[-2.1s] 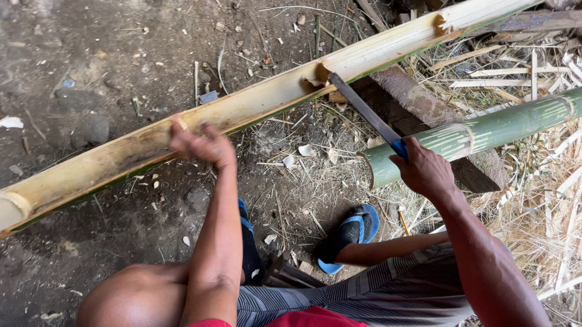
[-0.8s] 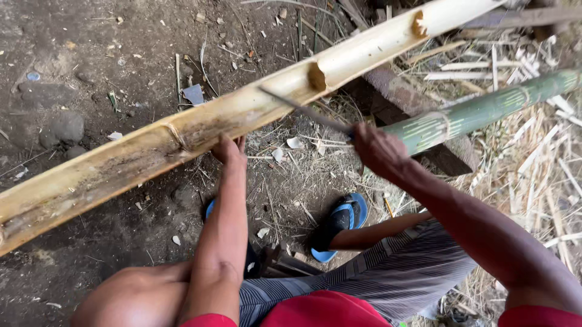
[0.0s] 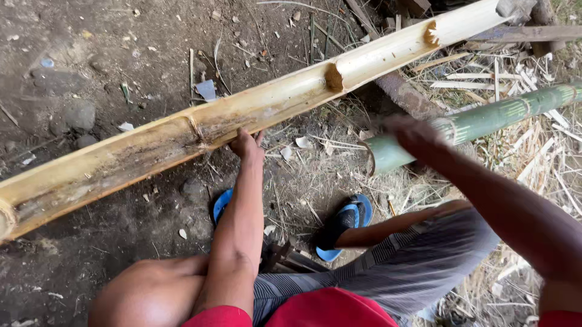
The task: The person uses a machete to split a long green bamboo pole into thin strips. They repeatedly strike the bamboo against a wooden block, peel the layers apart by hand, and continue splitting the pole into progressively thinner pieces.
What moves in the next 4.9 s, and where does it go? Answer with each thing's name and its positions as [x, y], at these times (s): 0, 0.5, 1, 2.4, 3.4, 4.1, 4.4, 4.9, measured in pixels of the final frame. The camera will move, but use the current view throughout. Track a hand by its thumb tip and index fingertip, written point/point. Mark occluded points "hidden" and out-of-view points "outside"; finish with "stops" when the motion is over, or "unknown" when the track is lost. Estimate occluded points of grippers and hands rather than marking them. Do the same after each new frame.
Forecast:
machete with blue handle: [298, 158] [279, 188] [338, 138] [403, 226] [425, 218] stops
long split green bamboo half-pole: [250, 111] [256, 122] [258, 126] [309, 71] [412, 75] outside hidden hidden
left hand: [243, 127]/[247, 127] [250, 135]/[248, 131] [249, 137]/[245, 132] [365, 114]/[367, 110] [392, 74]/[388, 69] outside outside unknown
right hand: [371, 157]/[375, 157] [347, 169]/[343, 165] [371, 147]/[376, 146] [370, 225]/[378, 235] [488, 123]/[481, 122] unknown

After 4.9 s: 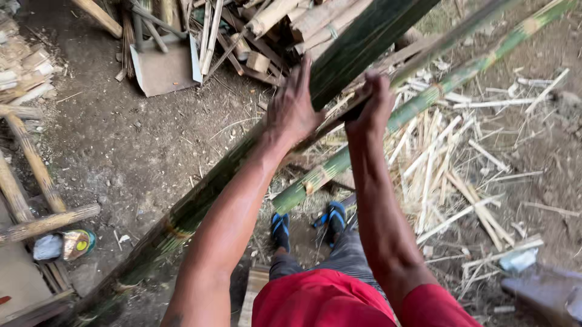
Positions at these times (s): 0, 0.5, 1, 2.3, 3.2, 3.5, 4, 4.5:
long split green bamboo half-pole: [282, 127] [294, 126] [225, 112] [276, 132] [299, 166] [290, 155] [247, 134] [182, 83]
pale wide bamboo strip: [364, 102] [371, 142] [313, 199] [294, 229] stops
long green bamboo strip: hidden hidden hidden hidden [348, 163] [339, 184] [311, 219] [309, 257]
left hand: [321, 111]/[299, 54] [312, 125]/[304, 74] [248, 109]/[225, 71] [295, 149]/[272, 109] [333, 165]/[315, 117] [314, 158]/[305, 109] [271, 121]/[263, 81] [236, 79]/[227, 58]
right hand: [375, 74]/[374, 77] [394, 125]/[389, 127] [393, 141]/[383, 139] [356, 126]/[345, 115] [350, 152]/[373, 142] [364, 167]/[376, 160] [387, 173]/[393, 165] [393, 197]/[382, 191]

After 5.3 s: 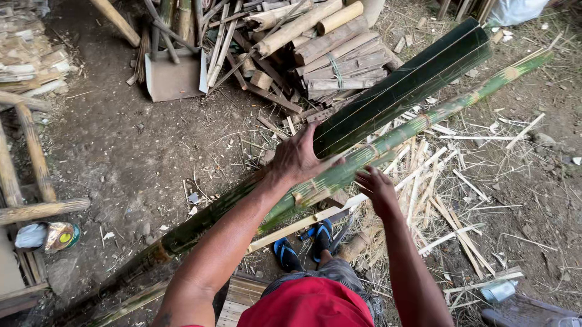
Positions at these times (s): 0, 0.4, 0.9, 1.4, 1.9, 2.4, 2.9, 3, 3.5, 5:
long split green bamboo half-pole: [296, 162] [293, 153] [237, 101] [276, 147] [244, 189] [254, 180] [285, 174] [282, 172] [258, 203] [377, 172]
left hand: [337, 157]/[316, 122] [331, 144]/[314, 123] [274, 84]/[260, 66] [334, 114]/[315, 85] [285, 161]/[269, 144] [289, 165]/[283, 153] [318, 134]/[310, 152] [317, 136]/[311, 150] [229, 94]/[230, 105] [401, 180]/[388, 151]
right hand: [378, 169]/[368, 166] [365, 143]/[357, 146] [396, 213]/[387, 211] [347, 111]/[330, 94] [340, 109]/[328, 106] [338, 122]/[326, 121] [337, 141]/[331, 137] [336, 142]/[329, 140] [351, 189]/[348, 183] outside

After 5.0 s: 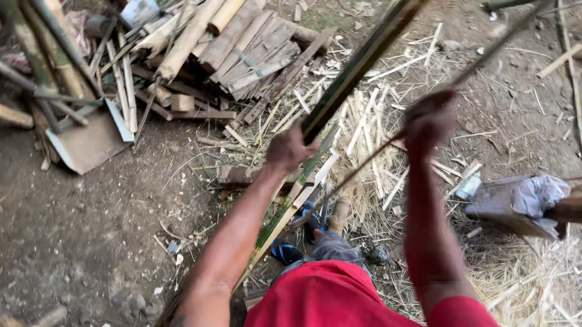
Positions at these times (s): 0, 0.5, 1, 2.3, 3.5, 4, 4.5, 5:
long split green bamboo half-pole: [296, 145] [297, 133] [311, 151] [271, 198] [247, 163] [259, 124] outside [227, 142]
thin pale bamboo sliver: [409, 132] [568, 193] [452, 125] stops
left hand: [316, 141]/[295, 122] [314, 142]/[294, 124] [341, 124]/[325, 100] [176, 115]/[181, 133] [252, 178]/[226, 160] [227, 155]/[226, 130] [248, 37]/outside outside
right hand: [514, 105]/[493, 103] outside [320, 144]/[300, 150] [348, 149]/[343, 164] [277, 99]/[252, 102] [308, 60]/[292, 74] outside outside

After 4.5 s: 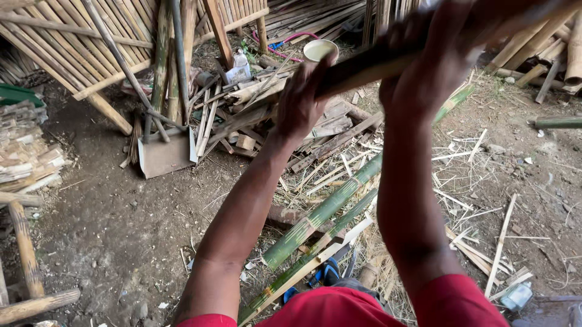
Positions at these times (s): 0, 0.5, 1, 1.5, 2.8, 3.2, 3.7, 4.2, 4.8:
long split green bamboo half-pole: [373, 65] [311, 84] [187, 121] [202, 160] [231, 178] [252, 184] [308, 152] stops
long green bamboo strip: [300, 263] [300, 263] [300, 263] [300, 263] [300, 263] [279, 273] [285, 229] [277, 193] [258, 223]
left hand: [335, 86]/[331, 54] [329, 48]/[313, 20] [226, 224]/[210, 190] [228, 274]/[221, 265] [238, 243]/[231, 236] [249, 234]/[241, 224] [282, 211]/[281, 206] [294, 163]/[289, 171] [192, 138]/[203, 153]
right hand: [438, 17]/[427, 31] [262, 7]/outside [269, 188]/[263, 186] [266, 219]/[265, 215] [275, 208]/[277, 209] [317, 233]/[320, 236] [295, 218]/[297, 219] [300, 172]/[291, 172] [331, 198]/[328, 204]

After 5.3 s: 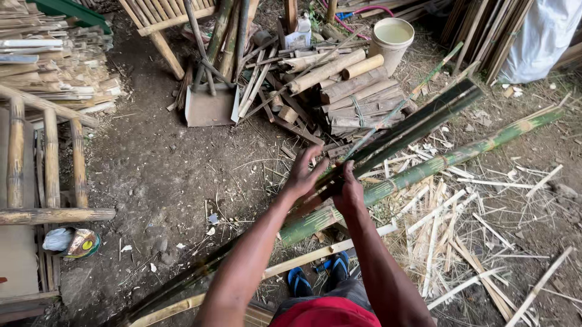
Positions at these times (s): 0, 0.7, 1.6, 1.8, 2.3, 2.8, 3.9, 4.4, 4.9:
long green bamboo strip: [305, 200] [348, 184] [329, 185] [324, 182] [328, 185] [343, 169] [428, 173] [494, 195] [504, 199]
left hand: [324, 168]/[319, 156] [382, 149]/[373, 128] [308, 154]/[303, 160] [263, 119]/[263, 131] [305, 165]/[301, 169] [345, 197]/[334, 157] [350, 173]/[354, 170] [365, 176]/[383, 171] [397, 153]/[410, 157]
right hand: [354, 161]/[336, 159] [300, 214]/[290, 206] [359, 175]/[357, 185] [389, 192]/[387, 203] [372, 181]/[369, 198] [370, 178]/[358, 170] [469, 166]/[448, 165] [427, 220]/[458, 183] [434, 229]/[440, 242]

